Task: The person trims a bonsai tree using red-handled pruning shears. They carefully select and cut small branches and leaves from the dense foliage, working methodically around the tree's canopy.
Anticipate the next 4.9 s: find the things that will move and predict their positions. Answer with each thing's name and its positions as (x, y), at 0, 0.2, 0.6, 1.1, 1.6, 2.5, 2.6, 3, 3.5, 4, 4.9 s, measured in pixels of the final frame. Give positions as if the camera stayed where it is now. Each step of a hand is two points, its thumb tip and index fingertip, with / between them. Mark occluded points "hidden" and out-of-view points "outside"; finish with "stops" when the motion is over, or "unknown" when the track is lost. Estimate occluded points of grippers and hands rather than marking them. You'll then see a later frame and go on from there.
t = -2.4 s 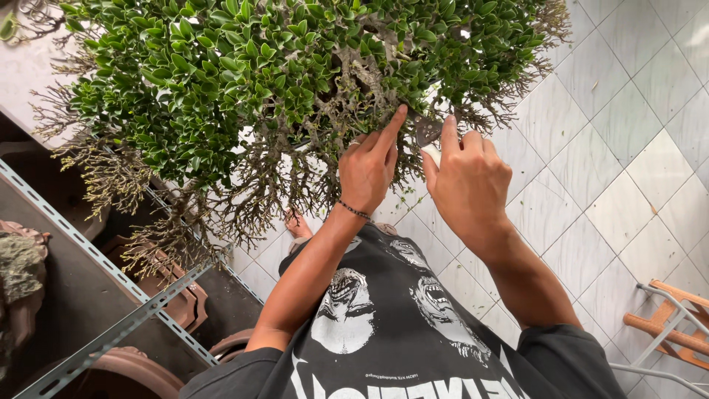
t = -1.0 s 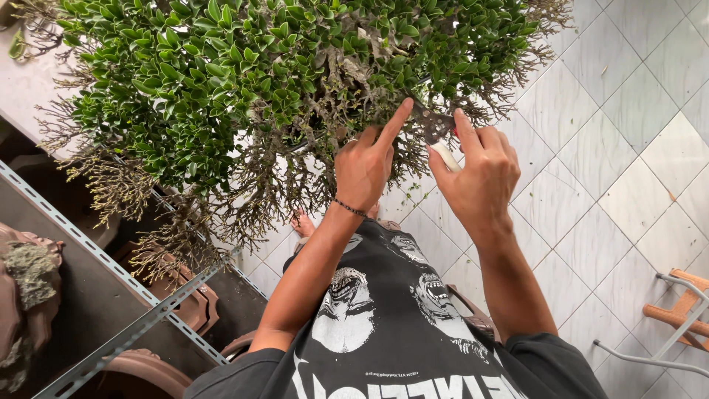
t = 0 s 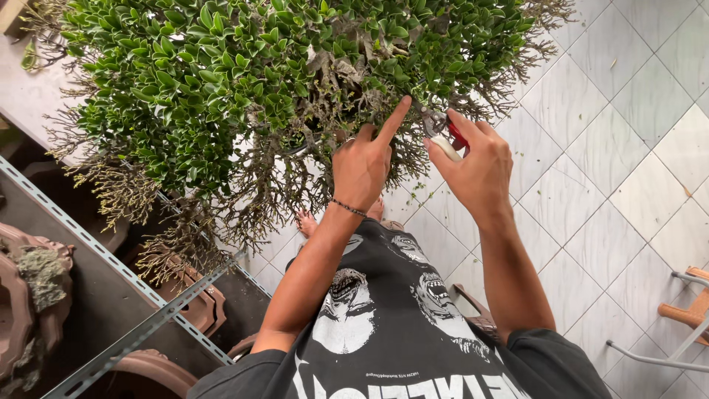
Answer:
red and white handled pruning shears: (436, 123) (436, 119) (439, 119) (441, 118) (456, 110) (431, 130) (431, 132) (438, 133) (428, 134) (428, 128) (430, 144)
left hand: (379, 135)/(407, 98) (378, 134)/(406, 98) (379, 135)/(407, 96) (379, 135)/(407, 96) (382, 135)/(405, 100) (388, 123)/(394, 116) (385, 125)/(391, 117) (385, 124)/(400, 103) (386, 126)/(399, 112) (385, 126)/(401, 113) (378, 122)/(380, 111)
right hand: (429, 143)/(449, 111) (429, 141)/(448, 107) (434, 136)/(448, 106) (436, 136)/(451, 105) (451, 127)/(465, 104) (423, 147)/(431, 128) (423, 147)/(432, 129) (433, 151)/(450, 124) (423, 149)/(436, 123) (424, 147)/(431, 127) (428, 166)/(445, 132)

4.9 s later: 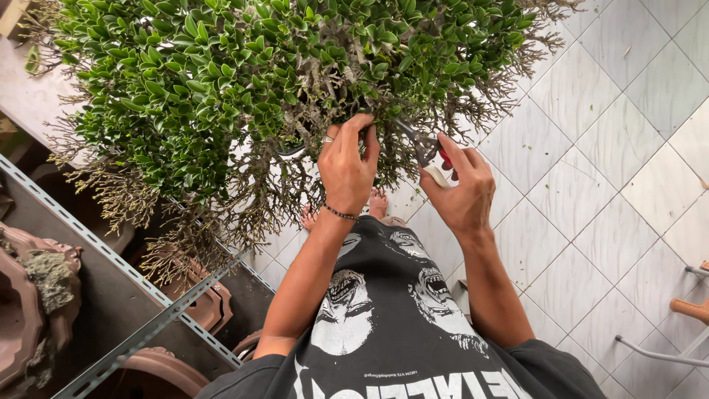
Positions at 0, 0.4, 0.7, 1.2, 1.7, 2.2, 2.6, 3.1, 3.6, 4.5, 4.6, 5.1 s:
red and white handled pruning shears: (427, 149) (425, 148) (430, 155) (416, 156) (413, 157) (412, 158) (412, 159) (410, 159) (412, 164) (402, 164) (402, 164) (424, 178)
left hand: (371, 128)/(372, 118) (371, 128)/(372, 119) (370, 128)/(370, 119) (366, 125)/(363, 116) (367, 126)/(363, 118) (367, 126)/(362, 116) (368, 125)/(363, 117) (366, 124)/(362, 117) (364, 125)/(360, 118) (362, 123)/(363, 115) (362, 123)/(362, 117) (352, 151)/(355, 143)
right hand: (424, 171)/(441, 137) (422, 166)/(437, 136) (428, 175)/(445, 144) (410, 173)/(428, 142) (406, 167)/(421, 147) (404, 169)/(424, 146) (404, 171)/(416, 154) (402, 173)/(417, 153) (403, 178)/(419, 156) (403, 169)/(401, 186) (404, 168)/(405, 186) (428, 188)/(417, 183)

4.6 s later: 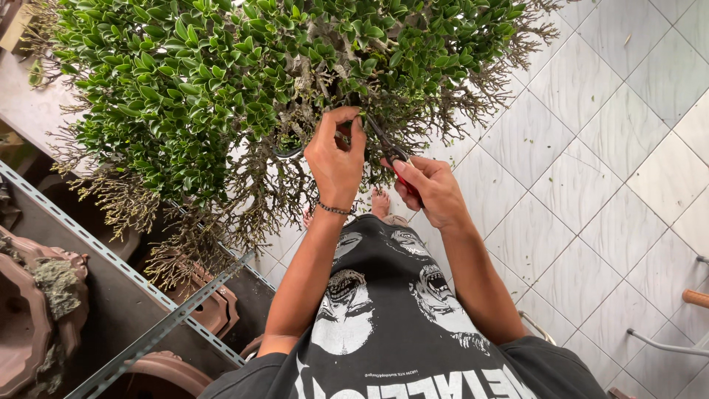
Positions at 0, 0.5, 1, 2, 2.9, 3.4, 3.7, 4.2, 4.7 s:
red and white handled pruning shears: (395, 158) (418, 172) (406, 170) (399, 163) (402, 166) (398, 163) (399, 161) (400, 165) (401, 170)
left hand: (354, 119)/(353, 113) (344, 147)/(347, 139) (360, 124)/(359, 123) (358, 127)/(356, 120) (362, 129)/(359, 119) (362, 130)/(359, 120) (363, 129)/(359, 120) (362, 129)/(358, 120) (358, 125)/(356, 116)
right hand: (397, 162)/(399, 180) (422, 182)/(412, 177) (407, 189)/(422, 158) (395, 180)/(411, 150) (397, 184)/(417, 153) (391, 179)/(410, 150) (395, 177)/(413, 148) (395, 178)/(412, 153) (393, 184)/(401, 165)

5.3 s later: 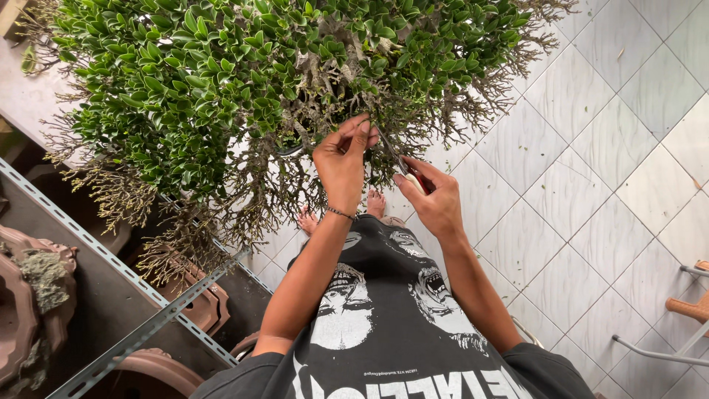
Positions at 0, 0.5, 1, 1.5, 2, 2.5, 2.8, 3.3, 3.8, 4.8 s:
red and white handled pruning shears: (403, 167) (401, 168) (418, 154) (412, 154) (415, 156) (411, 155) (437, 144) (408, 96) (394, 119) (394, 116)
left hand: (365, 125)/(366, 116) (364, 137)/(366, 128) (380, 133)/(368, 115) (375, 134)/(369, 115) (373, 136)/(367, 115) (374, 135)/(369, 116) (382, 128)/(374, 112) (328, 177)/(335, 167) (276, 219)/(278, 209) (270, 223)/(273, 213)
right hand: (397, 178)/(402, 160) (395, 184)/(401, 163) (412, 170)/(427, 144) (406, 167)/(418, 142) (411, 169)/(422, 140) (407, 168)/(416, 152) (423, 166)/(424, 154) (387, 113)/(400, 103) (386, 122)/(395, 107) (383, 117)/(390, 103)

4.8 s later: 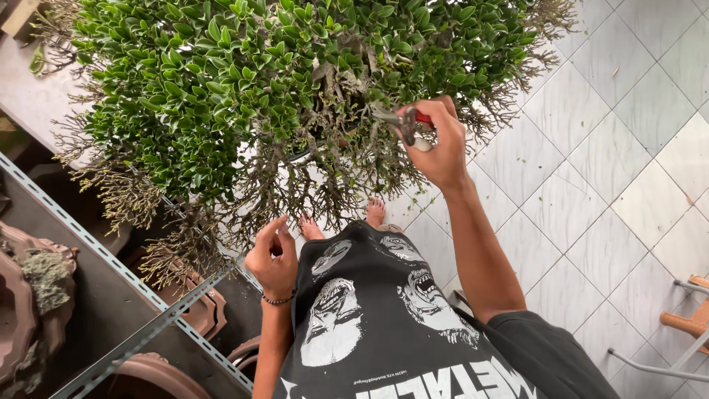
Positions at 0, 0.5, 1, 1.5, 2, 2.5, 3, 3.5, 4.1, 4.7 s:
red and white handled pruning shears: (408, 125) (381, 131) (379, 136) (464, 139) (422, 161) (402, 147) (402, 144) (395, 149) (390, 139) (386, 151)
left hand: (281, 226)/(285, 217) (276, 233)/(280, 223) (275, 234)/(278, 225) (293, 214)/(296, 203) (396, 105)/(386, 90) (366, 101)/(368, 97) (370, 98)/(374, 95) (356, 99)/(362, 93) stops
right hand: (396, 126)/(405, 112) (392, 119)/(392, 116) (393, 119)/(389, 119) (442, 142)/(463, 129) (423, 163)/(408, 186) (409, 148)/(393, 172) (404, 147)/(392, 170) (407, 151)/(384, 178) (393, 142)/(373, 166) (397, 154)/(374, 180)

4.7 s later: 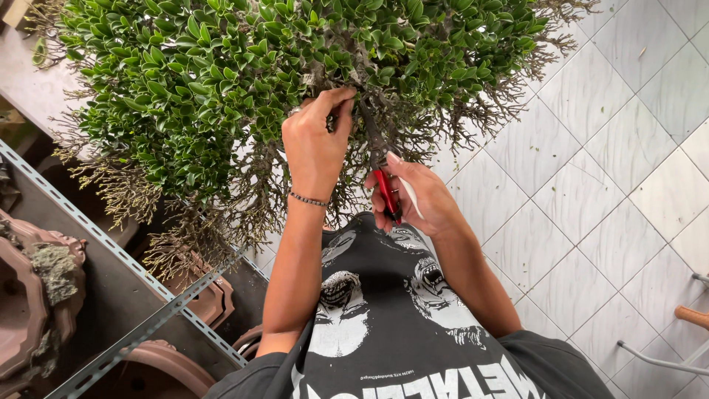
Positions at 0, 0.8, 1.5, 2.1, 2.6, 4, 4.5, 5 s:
red and white handled pruning shears: (379, 154) (390, 150) (386, 149) (398, 151) (391, 145) stops
right hand: (391, 157)/(367, 184) (398, 153)/(373, 180) (407, 146)/(374, 179) (397, 156)/(387, 178) (386, 149)/(383, 171) (387, 151)/(392, 174) (384, 155)/(392, 177) (385, 147)/(381, 175)

